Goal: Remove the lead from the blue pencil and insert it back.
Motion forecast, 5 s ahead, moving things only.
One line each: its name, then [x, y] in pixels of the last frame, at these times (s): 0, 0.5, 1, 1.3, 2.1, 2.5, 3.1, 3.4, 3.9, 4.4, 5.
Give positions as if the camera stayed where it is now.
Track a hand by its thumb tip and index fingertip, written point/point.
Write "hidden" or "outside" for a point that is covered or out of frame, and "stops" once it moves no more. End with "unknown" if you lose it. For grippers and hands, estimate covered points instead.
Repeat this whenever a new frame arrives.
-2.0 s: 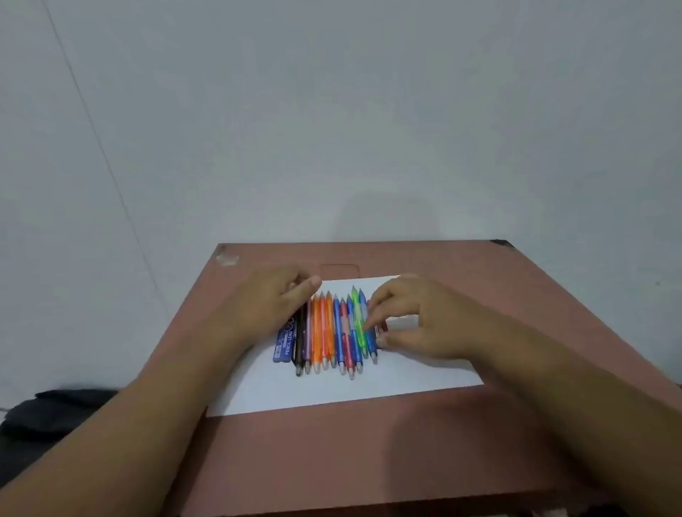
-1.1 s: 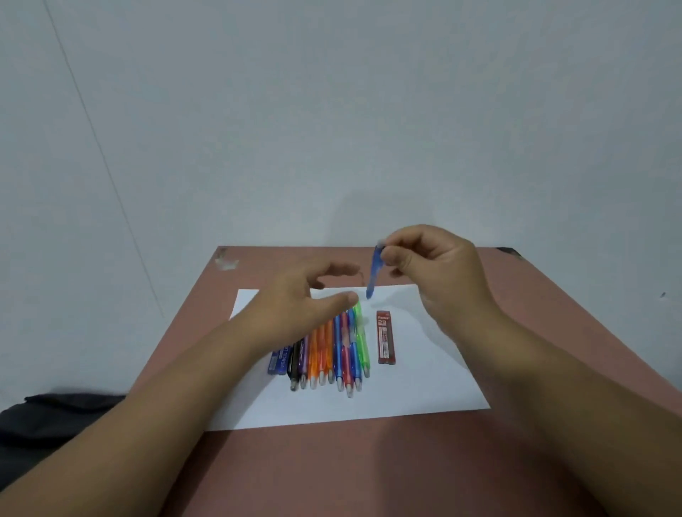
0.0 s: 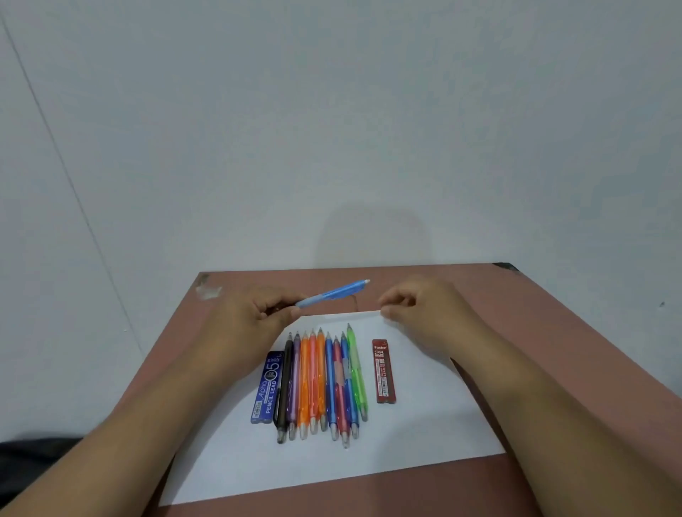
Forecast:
blue mechanical pencil: [323, 297] [325, 302] [328, 303] [330, 306] [329, 305] [330, 306] [349, 293] [362, 304] [359, 309] stops
small white pencil eraser: [367, 281] [366, 287] [370, 292] [372, 294] [392, 302] [395, 321] stops
red pencil lead case: [384, 371] [384, 371] [384, 371] [384, 371] [384, 371] [384, 371] [384, 371] [384, 371] [384, 371] [384, 371] [375, 341]
left hand: [299, 305]/[308, 294] [301, 311]/[311, 302] [304, 313]/[314, 303] [305, 314]/[315, 303] [306, 312]/[315, 304] [307, 313]/[315, 306] [310, 298]/[314, 283] [312, 305]/[310, 295] [311, 312]/[312, 296] [307, 312]/[308, 299] [315, 307]/[317, 309]
right hand: [384, 305]/[377, 306] [381, 318]/[379, 312] [371, 289]/[368, 284] [377, 286]/[374, 288] [402, 291]/[396, 303] [405, 306]/[396, 307] [389, 279]/[384, 277] [396, 288]/[390, 286] [391, 297]/[387, 300] [378, 377]/[362, 304] [372, 376]/[369, 270]

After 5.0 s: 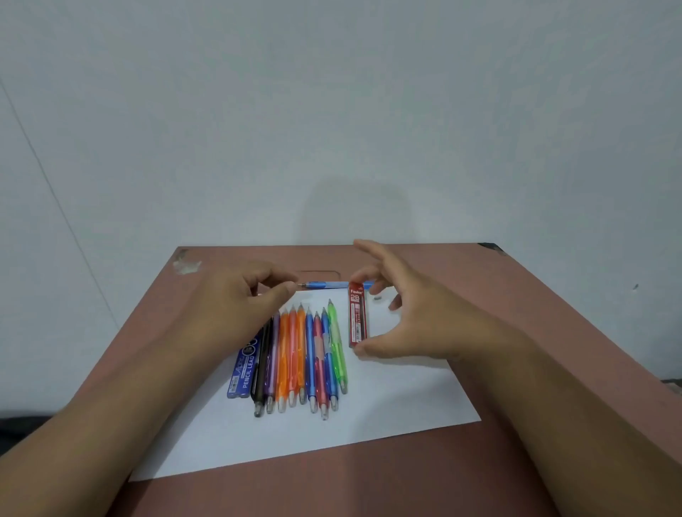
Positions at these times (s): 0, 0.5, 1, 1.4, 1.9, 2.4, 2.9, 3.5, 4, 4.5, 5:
red pencil lead case: [357, 314] [335, 278] [339, 284] [349, 283] [340, 299] [335, 301] [338, 293] [379, 257] [374, 266] stops
left hand: [296, 278]/[298, 281] [334, 285]/[338, 288] [339, 286]/[344, 298] [334, 278]/[331, 309] [317, 271]/[328, 257] [306, 261]/[320, 260] [297, 255]/[314, 257] [262, 234]/[355, 288] [268, 235]/[351, 293] [274, 234]/[352, 281] [268, 233]/[350, 287]
right hand: [353, 348]/[353, 241] [328, 323]/[347, 201] [356, 269]/[329, 269] [356, 268]/[333, 271] [331, 301]/[326, 287] [330, 306]/[323, 288] [336, 298]/[325, 277] [382, 270]/[368, 246] [378, 273]/[357, 250] [373, 277]/[361, 230] [377, 277]/[357, 235]

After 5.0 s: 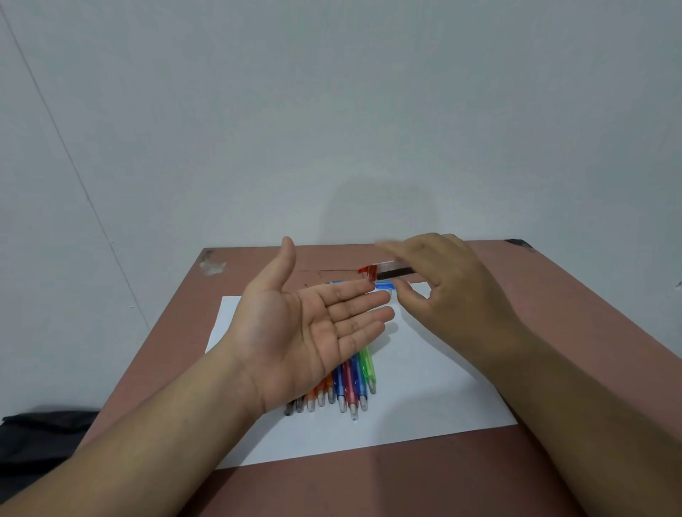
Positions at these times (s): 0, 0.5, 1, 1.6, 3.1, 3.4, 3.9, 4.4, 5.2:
left hand: [294, 234]/[377, 287] [302, 238]/[377, 291] [304, 239]/[379, 295] [308, 240]/[376, 291] stops
right hand: [403, 277]/[382, 235] [402, 276]/[379, 255] [408, 272]/[379, 250] [403, 274]/[377, 230] [408, 272]/[375, 234] [409, 273]/[377, 250] [406, 270]/[377, 244] [403, 270]/[377, 228] [410, 271]/[376, 239]

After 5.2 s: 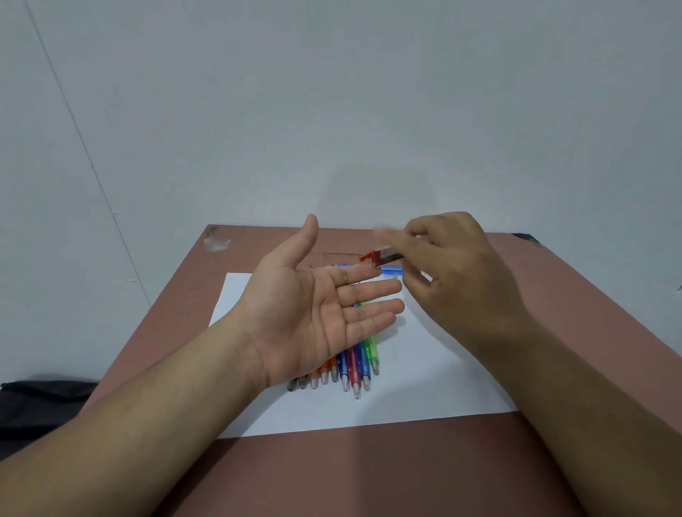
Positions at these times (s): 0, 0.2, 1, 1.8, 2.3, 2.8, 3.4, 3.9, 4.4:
left hand: [323, 218]/[387, 277] [324, 218]/[388, 280] [326, 219]/[390, 284] [326, 220]/[386, 284] [326, 221]/[387, 284] [325, 220]/[387, 285] [326, 221]/[387, 285] [323, 221]/[384, 283] [359, 271]/[356, 264]
right hand: [418, 256]/[387, 221] [418, 258]/[383, 236] [402, 259]/[384, 238] [412, 262]/[386, 232] [410, 258]/[392, 205] [407, 260]/[386, 209] [412, 258]/[395, 198] [415, 257]/[387, 214] [405, 269]/[392, 238]

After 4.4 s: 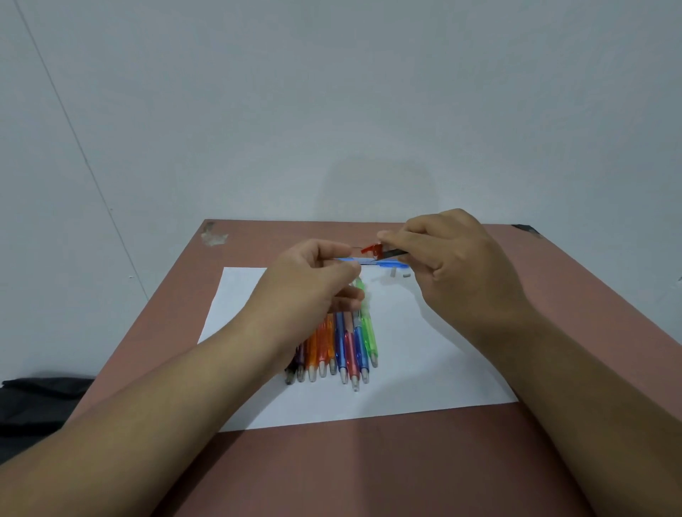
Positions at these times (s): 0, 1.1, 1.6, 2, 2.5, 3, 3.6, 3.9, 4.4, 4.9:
red pencil lead case: [402, 247] [392, 256] [397, 252] [406, 248] [418, 245] [410, 239] [407, 246] [403, 248] [401, 269] [402, 318]
thin pencil lead: [370, 262] [366, 270] [366, 269] [365, 264] [365, 256] [355, 241] [355, 238] [356, 239] stops
left hand: [357, 263]/[354, 256] [360, 263]/[360, 282] [352, 263]/[356, 279] [341, 262]/[346, 275] [327, 250]/[328, 263] [319, 239]/[320, 253] [320, 236]/[319, 253] [321, 238]/[319, 253] [319, 240]/[319, 253] [325, 240]/[323, 257]
right hand: [404, 261]/[391, 230] [398, 261]/[378, 239] [404, 261]/[385, 236] [408, 260]/[391, 232] [415, 250]/[402, 226] [397, 248]/[405, 218] [408, 246]/[405, 200] [406, 246]/[403, 190] [402, 260]/[389, 227] [390, 301]/[384, 280]

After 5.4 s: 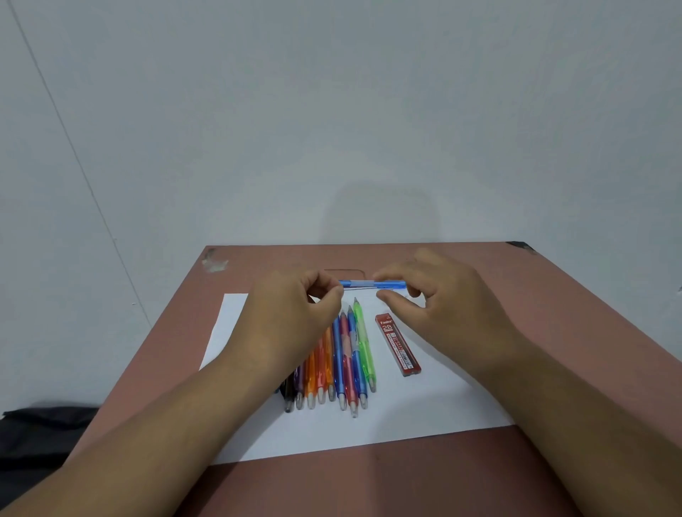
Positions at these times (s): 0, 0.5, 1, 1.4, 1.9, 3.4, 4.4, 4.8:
blue mechanical pencil: [367, 284] [367, 284] [367, 284] [366, 285] [357, 270] [319, 268] [334, 268] [335, 268]
thin pencil lead: [364, 287] [365, 293] [380, 277] [392, 270] [406, 258] [374, 212] [368, 222] [371, 218]
left hand: [340, 280]/[339, 294] [349, 282]/[345, 300] [333, 262]/[332, 260] [366, 276]/[367, 277] [357, 272]/[357, 268] [331, 268]/[338, 256] [343, 273]/[351, 264] [346, 273]/[354, 262]
right hand: [381, 292]/[373, 275] [380, 295]/[379, 294] [399, 282]/[394, 285] [409, 277]/[403, 278] [420, 264]/[413, 264] [377, 231]/[370, 223] [367, 234]/[366, 232] [369, 234]/[367, 232]

